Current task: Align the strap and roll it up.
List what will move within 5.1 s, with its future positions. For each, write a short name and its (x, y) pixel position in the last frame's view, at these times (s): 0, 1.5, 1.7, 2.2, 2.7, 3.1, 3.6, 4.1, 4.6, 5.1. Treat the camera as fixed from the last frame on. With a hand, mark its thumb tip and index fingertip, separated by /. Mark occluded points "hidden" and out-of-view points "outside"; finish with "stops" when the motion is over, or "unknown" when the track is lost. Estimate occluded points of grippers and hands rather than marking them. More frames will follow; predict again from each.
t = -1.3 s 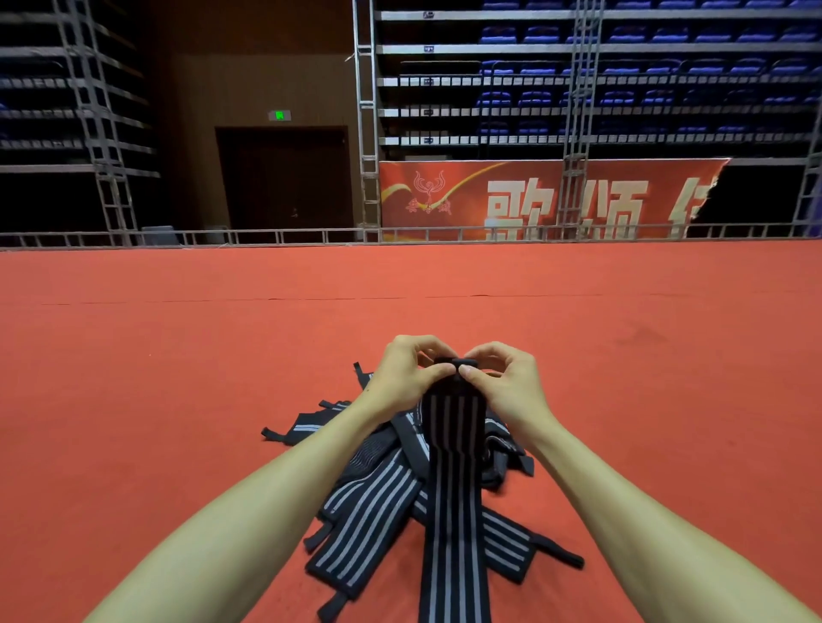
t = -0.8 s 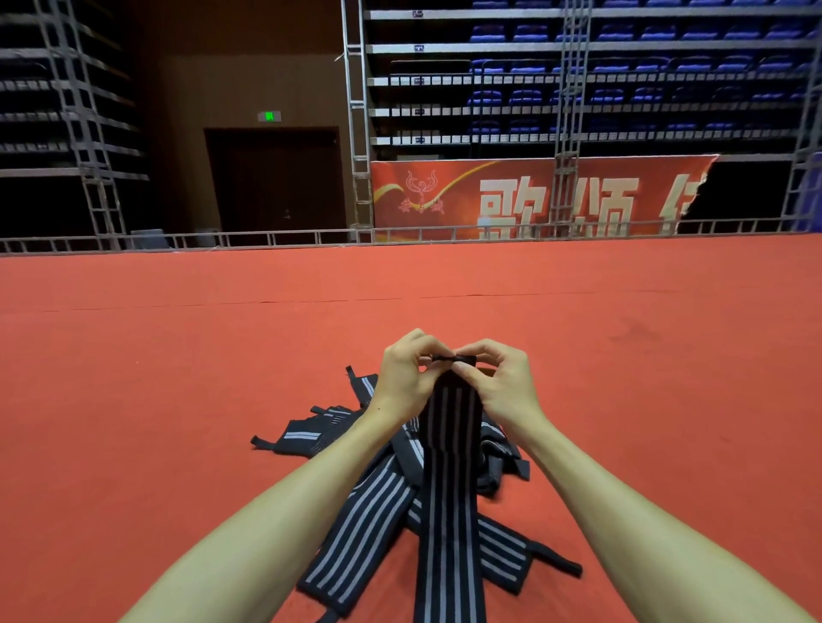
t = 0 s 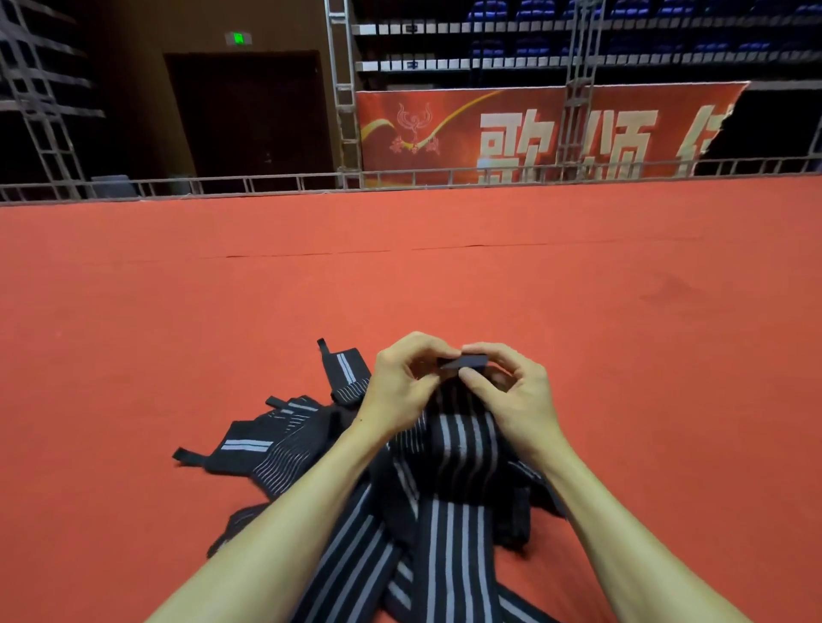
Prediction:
black strap with wide grey stripes: (459, 488) (444, 455) (444, 452) (443, 440) (437, 437) (443, 434) (438, 433) (431, 444) (436, 438) (429, 437)
left hand: (442, 368)/(455, 352) (427, 360)/(431, 350) (429, 363)/(435, 351) (443, 378)/(435, 355) (438, 371)/(428, 356) (439, 376)/(425, 347) (431, 369)/(421, 325) (419, 375)/(427, 355) (440, 369)/(431, 333) (425, 379)/(416, 332)
right hand: (460, 371)/(460, 354) (442, 363)/(437, 354) (444, 361)/(440, 351) (444, 373)/(446, 349) (426, 370)/(438, 337) (438, 379)/(448, 338) (440, 368)/(446, 325) (438, 353)/(433, 346) (445, 381)/(458, 331) (429, 376)/(437, 335)

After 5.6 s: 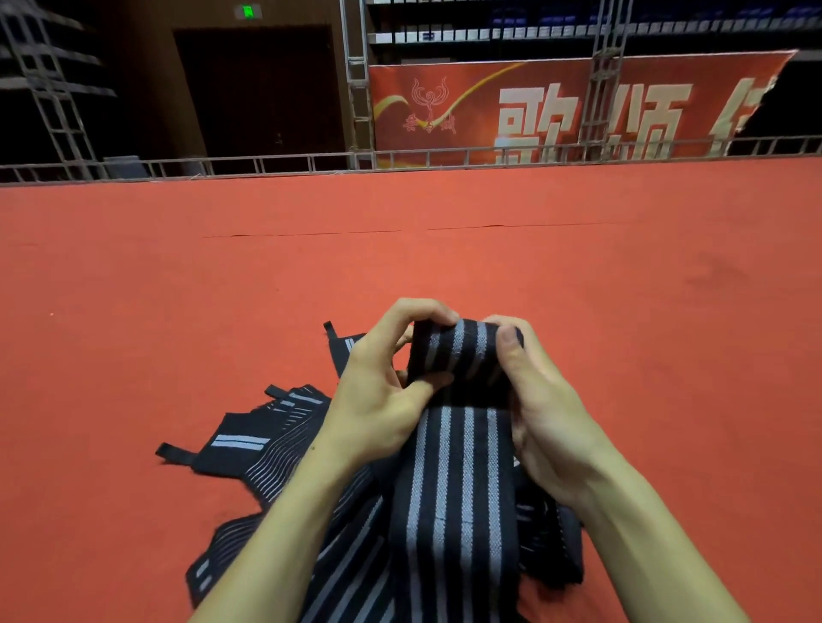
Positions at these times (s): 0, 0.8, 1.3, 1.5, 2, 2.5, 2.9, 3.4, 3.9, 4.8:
black strap with wide grey stripes: (459, 450) (474, 449) (468, 443) (462, 430) (476, 438) (476, 420) (476, 413) (482, 400) (474, 389) (483, 364)
left hand: (443, 373)/(458, 316) (476, 354)/(462, 307) (459, 371)/(452, 307) (447, 369)/(433, 285) (476, 349)/(471, 294) (470, 367)/(464, 305) (472, 367)/(454, 297) (482, 368)/(459, 296) (471, 371)/(461, 315) (470, 396)/(456, 315)
right hand: (493, 331)/(464, 327) (468, 351)/(484, 319) (462, 358)/(480, 307) (482, 344)/(472, 300) (479, 350)/(503, 326) (480, 343)/(485, 311) (468, 352)/(496, 290) (480, 361)/(494, 312) (485, 356)/(482, 314) (491, 342)/(482, 333)

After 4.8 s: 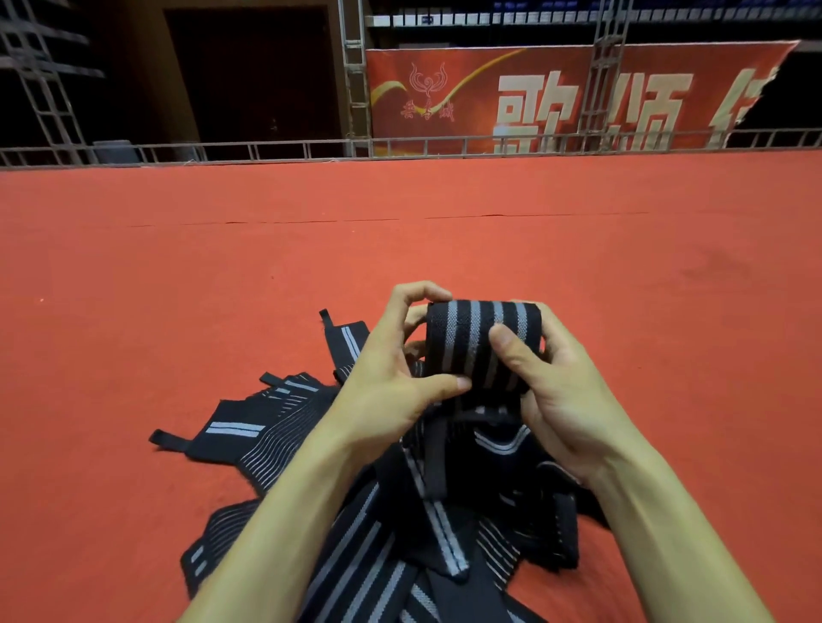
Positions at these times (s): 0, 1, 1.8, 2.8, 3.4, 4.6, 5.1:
black strap with wide grey stripes: (482, 349) (468, 370) (184, 431) (132, 393) (120, 399) stops
black pinstriped strap: hidden hidden (404, 421) hidden hidden (315, 477) (285, 473)
left hand: (468, 382)/(455, 299) (467, 394)/(455, 329) (184, 453)/(191, 380) (134, 406)/(140, 365) (131, 393)/(144, 364) (282, 455)/(280, 444) (252, 471)/(275, 456)
right hand: (491, 326)/(481, 318) (467, 414)/(478, 331) (193, 466)/(223, 388) (133, 412)/(162, 364) (147, 400)/(172, 366) (359, 493)/(372, 462) (316, 468)/(331, 441)

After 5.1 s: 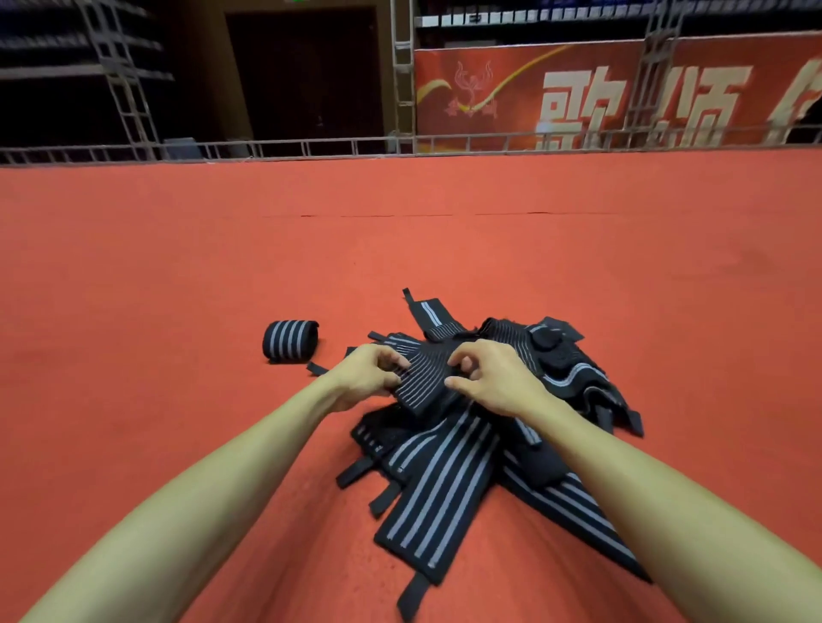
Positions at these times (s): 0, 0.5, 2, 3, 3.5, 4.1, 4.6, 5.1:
black pinstriped strap: (428, 375) (411, 428) (393, 408) (440, 421) (408, 430) (441, 427) (527, 320) (646, 401)
left hand: (393, 382)/(409, 373) (367, 455)/(395, 420) (327, 451)/(349, 425) (463, 373)/(462, 360) (434, 348)/(440, 337) (428, 319)/(419, 297) (476, 416)/(501, 358) (569, 504)/(579, 471)
right hand: (443, 376)/(448, 363) (439, 396)/(448, 380) (460, 358)/(478, 335) (475, 369)/(470, 358) (440, 368)/(442, 359) (454, 322)/(463, 310) (572, 182)/(584, 140) (661, 291)/(667, 259)

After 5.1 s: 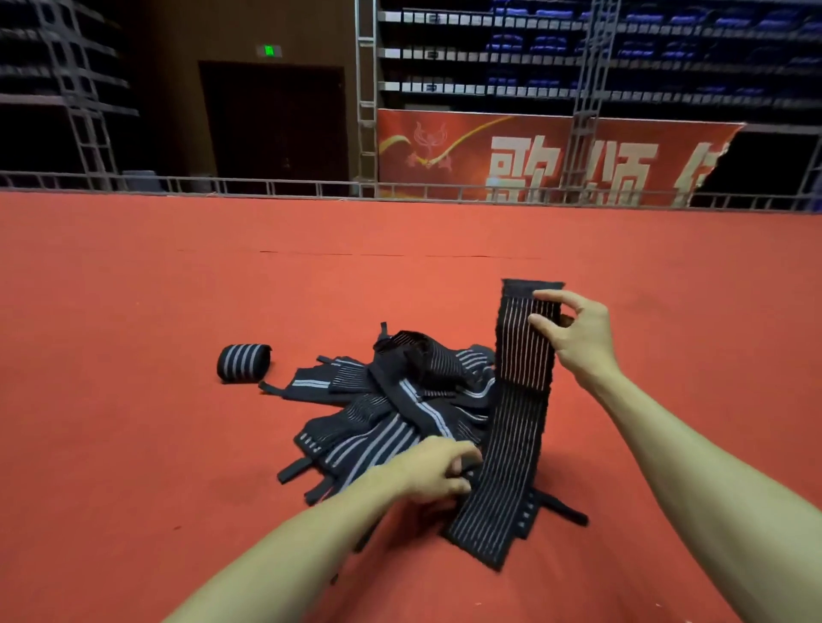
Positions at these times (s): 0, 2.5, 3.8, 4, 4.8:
black pinstriped strap: (521, 398) (486, 449) (504, 450) (505, 447) (503, 436)
black pinstriped strap: (434, 362) (361, 439) (374, 450) (373, 456) (329, 477)
left hand: (467, 483)/(477, 458) (290, 485)/(288, 491) (415, 408)/(416, 397) (404, 417)/(412, 402) (361, 418)/(380, 419)
right hand: (526, 315)/(528, 292) (468, 371)/(466, 348) (506, 382)/(505, 361) (504, 380)/(503, 359) (488, 361)/(487, 339)

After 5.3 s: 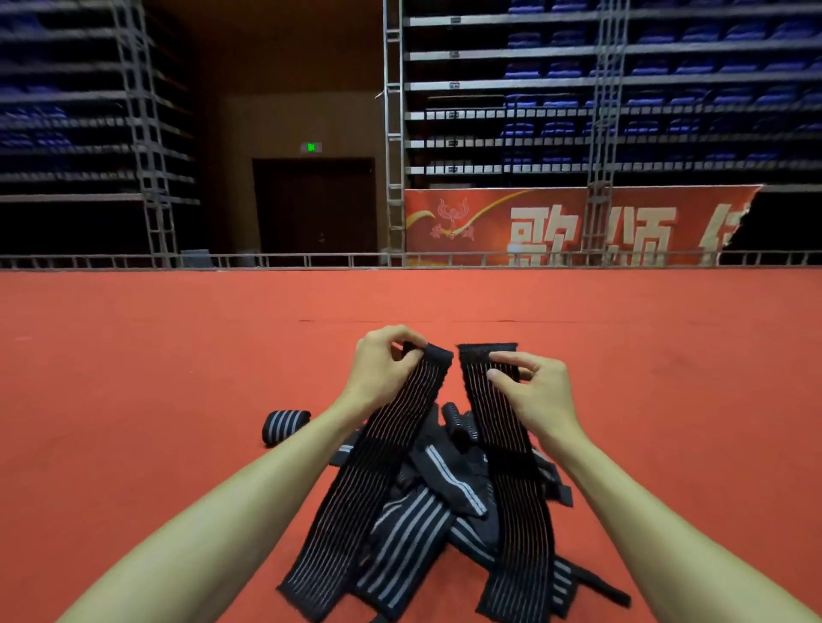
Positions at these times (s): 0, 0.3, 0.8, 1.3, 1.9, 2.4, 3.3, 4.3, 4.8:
black pinstriped strap: (511, 465) (501, 465) (517, 488) (518, 478) (532, 434) (530, 432) (521, 420) (534, 438) (603, 606)
black pinstriped strap: (375, 456) (432, 479) (485, 461) (488, 447) (509, 409) (509, 415) (505, 411) (529, 431) (598, 597)
left hand: (417, 352)/(427, 348) (468, 358)/(466, 347) (451, 351)/(454, 339) (457, 333)/(455, 329) (473, 296)/(468, 295) (487, 292)/(475, 279) (484, 288)/(479, 276) (450, 553)/(459, 479) outside/(468, 591)
right hand: (487, 372)/(486, 356) (463, 351)/(460, 343) (489, 351)/(478, 344) (499, 328)/(493, 323) (519, 295)/(520, 289) (535, 292)/(557, 279) (514, 303)/(517, 282) (577, 339)/(593, 315) (679, 561)/(693, 538)

